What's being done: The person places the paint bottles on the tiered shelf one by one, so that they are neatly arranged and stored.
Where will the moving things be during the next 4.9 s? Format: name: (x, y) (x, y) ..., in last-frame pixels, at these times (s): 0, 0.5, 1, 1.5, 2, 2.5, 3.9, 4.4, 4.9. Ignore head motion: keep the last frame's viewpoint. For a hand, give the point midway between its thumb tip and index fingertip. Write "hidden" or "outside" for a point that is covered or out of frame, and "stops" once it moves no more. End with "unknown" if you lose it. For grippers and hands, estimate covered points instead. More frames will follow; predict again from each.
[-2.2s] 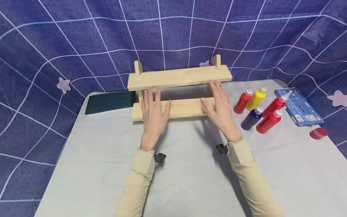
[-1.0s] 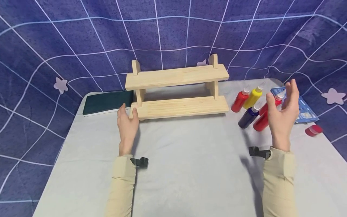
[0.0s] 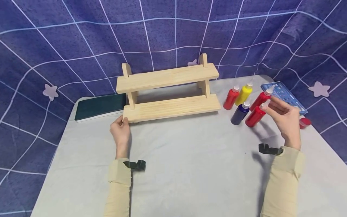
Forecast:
red paint bottle: (255, 116) (256, 115) (255, 115) (260, 109) (267, 101) (255, 96) (210, 94) stops
right hand: (264, 103) (253, 113) (250, 115) (258, 107) (265, 98) (253, 91) (205, 90) (202, 92) (203, 92)

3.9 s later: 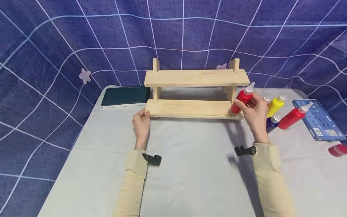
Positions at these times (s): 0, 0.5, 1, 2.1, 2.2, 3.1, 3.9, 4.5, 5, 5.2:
right hand: (235, 96) (231, 97) (231, 98) (257, 91) (263, 92) (276, 109) (261, 125) (258, 126) (257, 123) (259, 122)

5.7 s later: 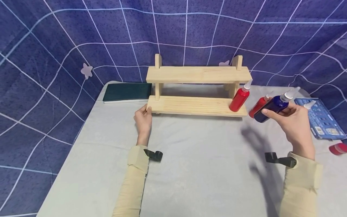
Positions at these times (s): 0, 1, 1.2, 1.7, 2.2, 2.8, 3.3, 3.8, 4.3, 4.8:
dark blue paint bottle: (273, 108) (239, 98) (233, 99) (223, 98) (221, 99) stops
right hand: (262, 110) (229, 96) (222, 97) (214, 96) (212, 97) (212, 97) (220, 86) (245, 84) (291, 87) (309, 98)

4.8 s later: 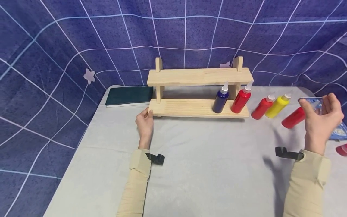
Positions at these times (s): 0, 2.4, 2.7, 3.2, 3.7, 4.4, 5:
red paint bottle: (294, 118) (302, 101) (286, 99) (258, 100) (228, 101) (205, 102) (202, 100)
right hand: (312, 98) (299, 96) (282, 94) (253, 97) (222, 100) (198, 99) (196, 97)

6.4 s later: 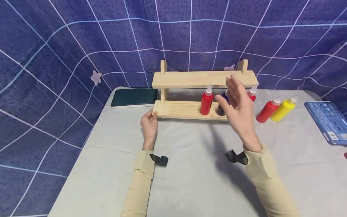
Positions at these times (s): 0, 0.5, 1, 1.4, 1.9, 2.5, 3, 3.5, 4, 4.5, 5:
yellow paint bottle: (284, 110) (284, 110) (284, 110) (284, 110) (285, 107) (292, 106) (306, 95) (287, 89) (255, 95) (219, 105) (195, 106)
right hand: (220, 86) (278, 79) (303, 90) (292, 100) (278, 106) (285, 105) (303, 92) (285, 87) (252, 92) (214, 103) (189, 105)

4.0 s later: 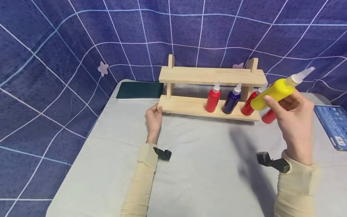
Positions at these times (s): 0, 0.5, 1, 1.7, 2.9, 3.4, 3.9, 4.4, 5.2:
yellow paint bottle: (274, 93) (232, 102) (204, 102) (196, 99) stops
orange-red paint bottle: (269, 117) (269, 117) (269, 117) (269, 117) (269, 117) (269, 117) (269, 117) (269, 117) (277, 113)
right hand: (263, 92) (223, 101) (196, 102) (190, 96) (191, 87) (222, 73) (301, 73) (292, 93) (269, 109)

